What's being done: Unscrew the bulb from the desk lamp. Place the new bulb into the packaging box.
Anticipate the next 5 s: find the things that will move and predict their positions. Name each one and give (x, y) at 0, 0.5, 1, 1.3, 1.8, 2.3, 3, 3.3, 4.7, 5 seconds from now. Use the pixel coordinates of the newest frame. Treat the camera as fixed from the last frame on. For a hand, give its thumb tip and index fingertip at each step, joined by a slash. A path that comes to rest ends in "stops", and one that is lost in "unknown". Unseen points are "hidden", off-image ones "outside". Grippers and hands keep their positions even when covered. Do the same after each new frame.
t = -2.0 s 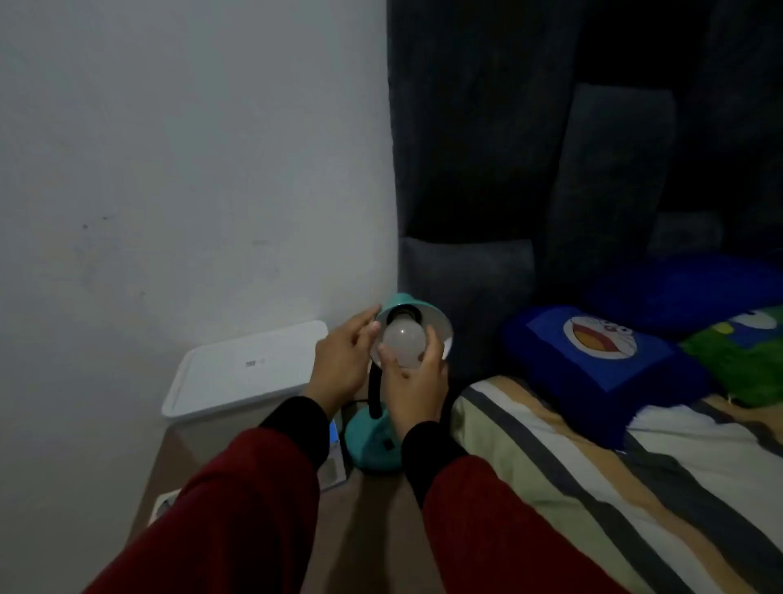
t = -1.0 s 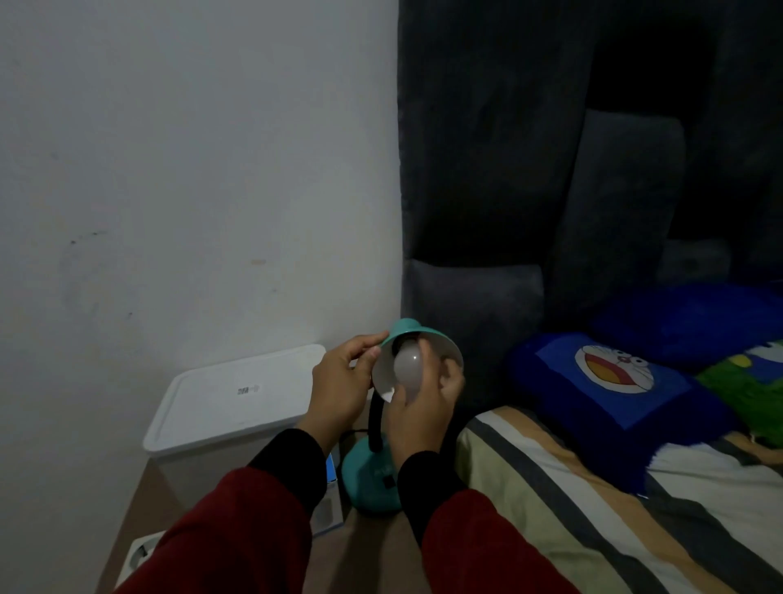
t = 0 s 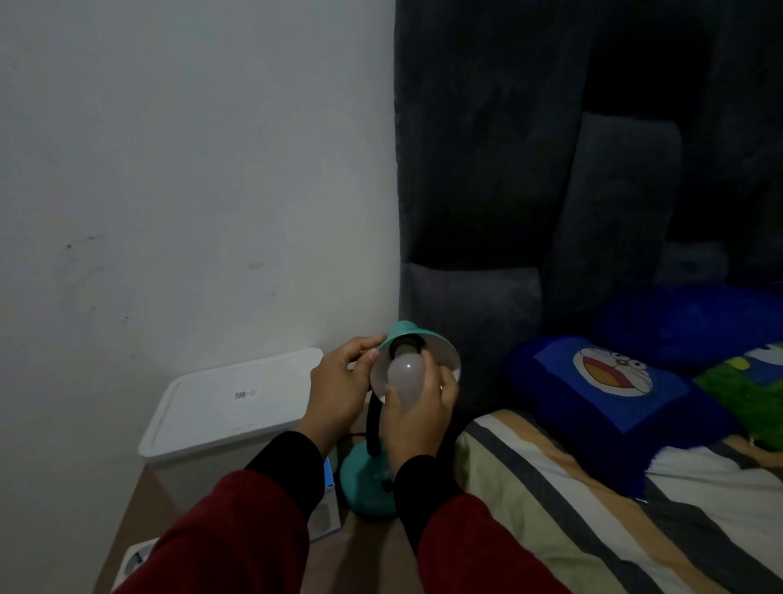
white light bulb (old): (406, 371) (412, 366) (408, 372) (407, 375) (414, 378) (427, 405) (361, 544) (344, 556) (343, 569) (343, 569)
blue and white bulb packaging box: (327, 505) (327, 505) (327, 505) (327, 505) (327, 505) (327, 505) (308, 495) (305, 495) (302, 504) (303, 507)
left hand: (374, 349)/(391, 336) (373, 350)/(389, 337) (374, 350)/(389, 337) (375, 350)/(390, 337) (373, 351)/(388, 338) (349, 395)/(344, 379) (298, 503)/(303, 478) (292, 499)/(299, 483) (295, 489)/(282, 418) (296, 491)/(280, 418)
right hand: (386, 383)/(427, 346) (387, 387)/(430, 344) (391, 388)/(424, 341) (383, 388)/(423, 345) (396, 393)/(432, 351) (411, 432)/(434, 378) (370, 571)/(354, 522) (354, 582)/(338, 536) (309, 474)/(315, 447) (292, 492)/(307, 457)

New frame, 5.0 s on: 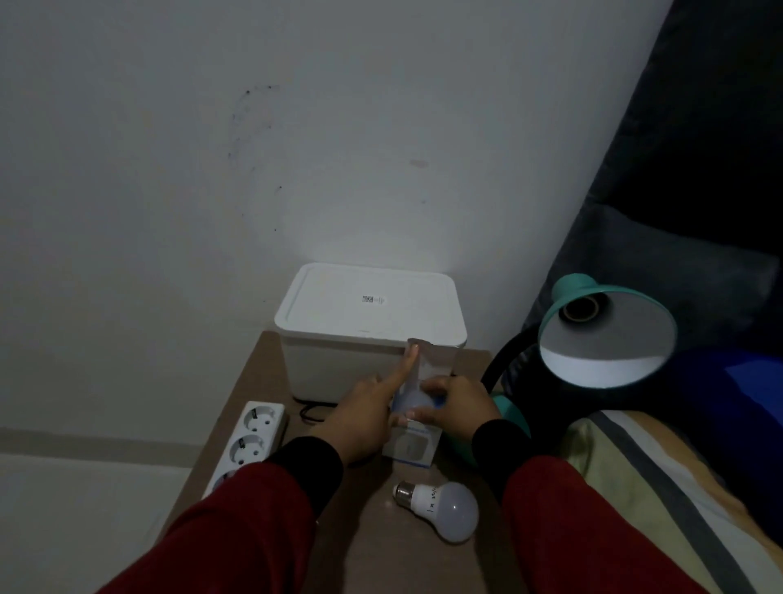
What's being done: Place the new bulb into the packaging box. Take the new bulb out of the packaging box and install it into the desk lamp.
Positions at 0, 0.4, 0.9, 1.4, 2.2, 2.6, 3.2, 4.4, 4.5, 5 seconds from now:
white light bulb (new): (416, 402) (423, 386) (461, 384) (492, 380) (487, 380) (649, 401) (614, 346) (608, 343) (601, 341) (605, 347)
blue and white bulb packaging box: (415, 432) (415, 434) (424, 430) (427, 432) (424, 428) (444, 435) stops
left hand: (409, 414)/(414, 337) (408, 413)/(413, 337) (411, 424)/(402, 343) (415, 406)/(418, 374) (411, 410)/(415, 394) (525, 312)/(524, 284) (574, 295)/(606, 275) stops
right hand: (404, 414)/(419, 384) (415, 393)/(430, 356) (457, 388)/(469, 335) (497, 378)/(508, 336) (477, 402)/(507, 352) (612, 385)/(677, 393) (587, 329)/(630, 332) (577, 334)/(641, 319) (571, 347)/(630, 310) (573, 341)/(646, 315)

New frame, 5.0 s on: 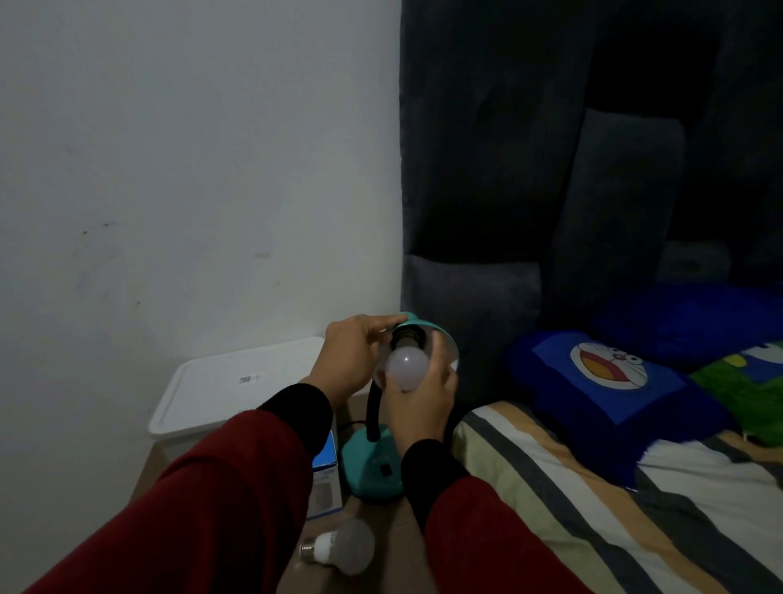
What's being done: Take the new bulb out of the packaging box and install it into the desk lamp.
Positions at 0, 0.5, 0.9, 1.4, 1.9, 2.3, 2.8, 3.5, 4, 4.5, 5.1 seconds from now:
left hand: (377, 334)/(401, 313) (377, 335)/(400, 315) (380, 332)/(400, 312) (378, 333)/(402, 312) (381, 331)/(401, 312) (380, 331)/(401, 313) (384, 331)/(402, 312) (384, 332)/(402, 313) (383, 332)/(399, 314) (383, 333)/(401, 314) (331, 396)/(322, 371)
right hand: (388, 368)/(434, 333) (387, 362)/(433, 333) (391, 364)/(425, 334) (390, 362)/(426, 333) (388, 363)/(426, 331) (389, 351)/(437, 335) (389, 347)/(424, 337) (389, 350)/(435, 329) (388, 354)/(436, 329) (393, 359)/(433, 335) (410, 390)/(434, 370)

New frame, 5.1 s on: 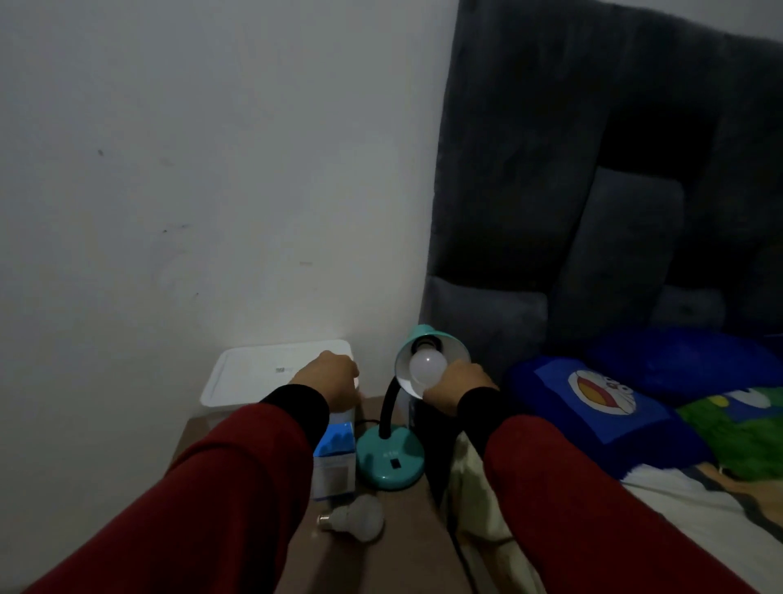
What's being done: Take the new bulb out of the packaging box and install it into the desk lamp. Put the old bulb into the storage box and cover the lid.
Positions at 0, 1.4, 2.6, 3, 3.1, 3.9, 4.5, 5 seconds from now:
white light bulb (old): (355, 518) (355, 518) (355, 518) (355, 518) (355, 518) (352, 525) (350, 521) (324, 407)
white storage box lid: (276, 372) (282, 370) (286, 512) outside outside outside stops
left hand: (362, 388)/(354, 368) (250, 400)/(225, 383) outside/(177, 546) outside outside (251, 574)/(233, 565) (263, 525)/(239, 515) (248, 422)/(233, 407)
right hand: (429, 389)/(449, 376) (312, 404)/(328, 377) (334, 580)/(368, 521) outside outside (360, 566)/(370, 515) (343, 548)/(348, 495) (310, 427)/(323, 391)

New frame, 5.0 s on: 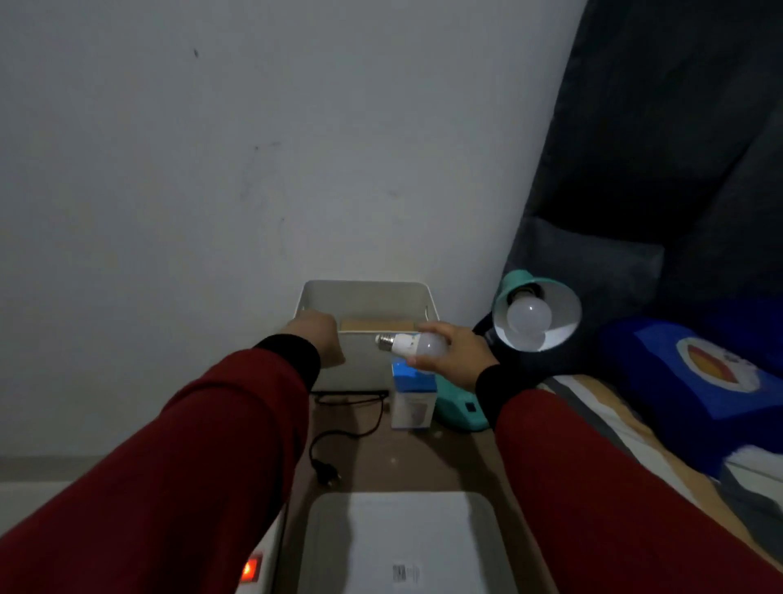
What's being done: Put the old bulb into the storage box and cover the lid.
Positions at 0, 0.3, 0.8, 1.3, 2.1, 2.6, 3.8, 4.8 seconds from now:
white light bulb (old): (416, 345) (395, 288) (380, 320) (382, 323) (382, 323) hidden hidden hidden
white storage box lid: (405, 557) (405, 557) (405, 557) (405, 557) (405, 557) (406, 567) (369, 332) (367, 306)
left hand: (343, 351)/(327, 335) (337, 302)/(326, 287) (342, 325)/(331, 310) (342, 320)/(334, 307) (341, 422)/(323, 399) (363, 590)/(326, 528) (334, 340)/(303, 309) (334, 302)/(316, 298)
right hand: (406, 363)/(416, 329) (386, 300)/(394, 278) (375, 329)/(380, 310) (386, 322)/(390, 299) (452, 420)/(459, 381) (432, 590)/(468, 522) (417, 342)/(435, 319) (406, 302)/(420, 303)

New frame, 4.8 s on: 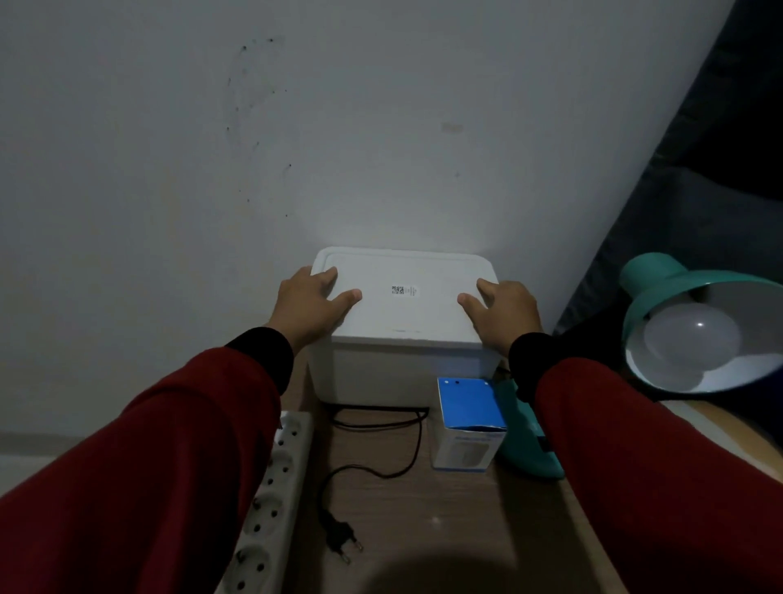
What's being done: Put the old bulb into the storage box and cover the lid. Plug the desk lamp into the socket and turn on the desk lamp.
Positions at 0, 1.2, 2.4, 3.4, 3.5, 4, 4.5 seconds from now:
black lamp plug with cord: (339, 535) (339, 535) (331, 484) (259, 506) (257, 505) (257, 513) (257, 521)
left hand: (359, 289)/(335, 281) (271, 326)/(245, 325) (237, 552)/(238, 494) (234, 549)/(237, 507) (236, 550)/(236, 508) (236, 550)/(236, 508) (245, 553)/(239, 520)
right hand: (461, 292)/(479, 292) (455, 355)/(478, 348) (322, 511)/(330, 451) (250, 506)/(258, 488) (250, 506)/(258, 488) (248, 519)/(264, 501) (300, 542)/(307, 468)

